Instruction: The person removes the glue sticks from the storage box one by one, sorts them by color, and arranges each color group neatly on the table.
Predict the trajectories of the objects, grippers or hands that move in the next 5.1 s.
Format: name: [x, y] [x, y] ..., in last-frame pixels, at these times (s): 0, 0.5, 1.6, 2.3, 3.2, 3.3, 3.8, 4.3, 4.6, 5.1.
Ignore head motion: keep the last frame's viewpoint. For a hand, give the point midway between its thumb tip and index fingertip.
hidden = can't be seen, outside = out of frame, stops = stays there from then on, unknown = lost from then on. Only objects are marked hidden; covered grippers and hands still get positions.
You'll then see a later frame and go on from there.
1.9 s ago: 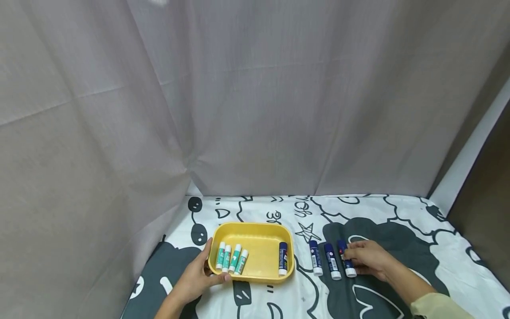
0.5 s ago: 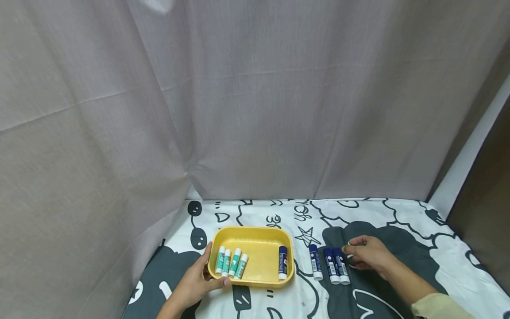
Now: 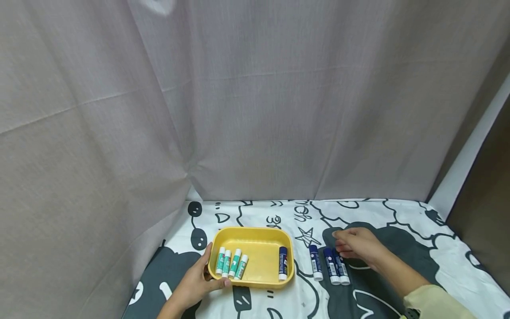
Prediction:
blue glue stick: [283, 263] [283, 263] [283, 263] [283, 263] [264, 265] [261, 265] [249, 264] [245, 264] stops
right hand: [342, 234] [322, 231] [292, 238] [283, 240] [276, 249] [274, 248] [264, 248] [258, 250] [251, 254] [245, 257]

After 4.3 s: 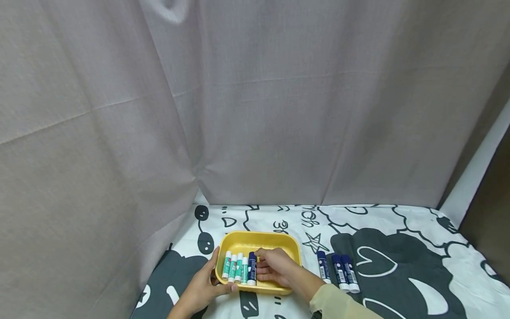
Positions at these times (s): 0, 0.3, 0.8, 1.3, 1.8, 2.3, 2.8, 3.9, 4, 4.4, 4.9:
blue glue stick: [252, 269] [251, 269] [250, 269] [258, 266] [269, 260] [281, 255] [298, 256] [351, 268] [353, 270] [362, 274] [372, 282]
right hand: [265, 255] [258, 259] [252, 262] [260, 257] [270, 251] [283, 244] [298, 243] [346, 251] [348, 251] [358, 256] [367, 265]

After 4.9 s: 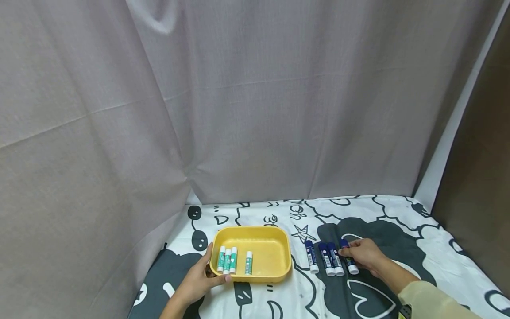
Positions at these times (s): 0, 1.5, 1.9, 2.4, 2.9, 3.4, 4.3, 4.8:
right hand: [350, 250] [350, 237] [338, 228] [323, 227] [307, 226] [290, 233] [273, 237] [263, 245]

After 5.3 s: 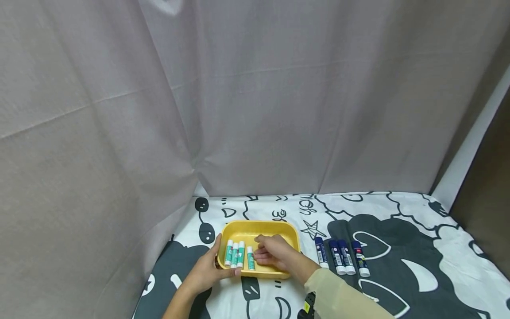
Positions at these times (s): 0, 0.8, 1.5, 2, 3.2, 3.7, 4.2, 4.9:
green and white glue stick: [250, 258] [244, 258] [244, 258] [249, 257] [277, 250] [290, 251] [305, 256] [323, 276]
right hand: [265, 241] [254, 247] [251, 251] [256, 249] [282, 238] [294, 239] [308, 243] [326, 256]

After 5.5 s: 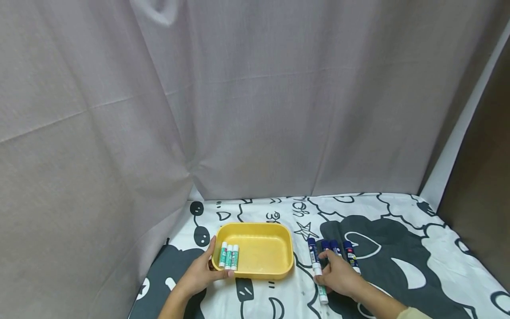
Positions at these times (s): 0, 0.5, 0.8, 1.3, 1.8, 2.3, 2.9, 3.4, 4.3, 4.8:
right hand: [323, 268] [323, 271] [323, 271] [323, 270] [320, 258] [307, 242] [290, 233] [280, 234] [262, 240] [255, 242]

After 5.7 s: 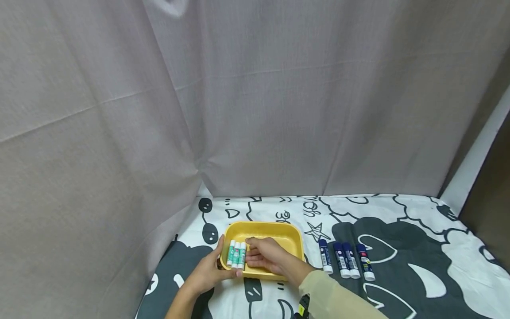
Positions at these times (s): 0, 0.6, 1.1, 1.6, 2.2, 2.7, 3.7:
green and white glue stick: [241, 255] [241, 256] [248, 255] [260, 253] [272, 254] [280, 257] [312, 268]
right hand: [254, 243] [248, 252] [255, 251] [267, 246] [279, 246] [287, 249] [318, 259]

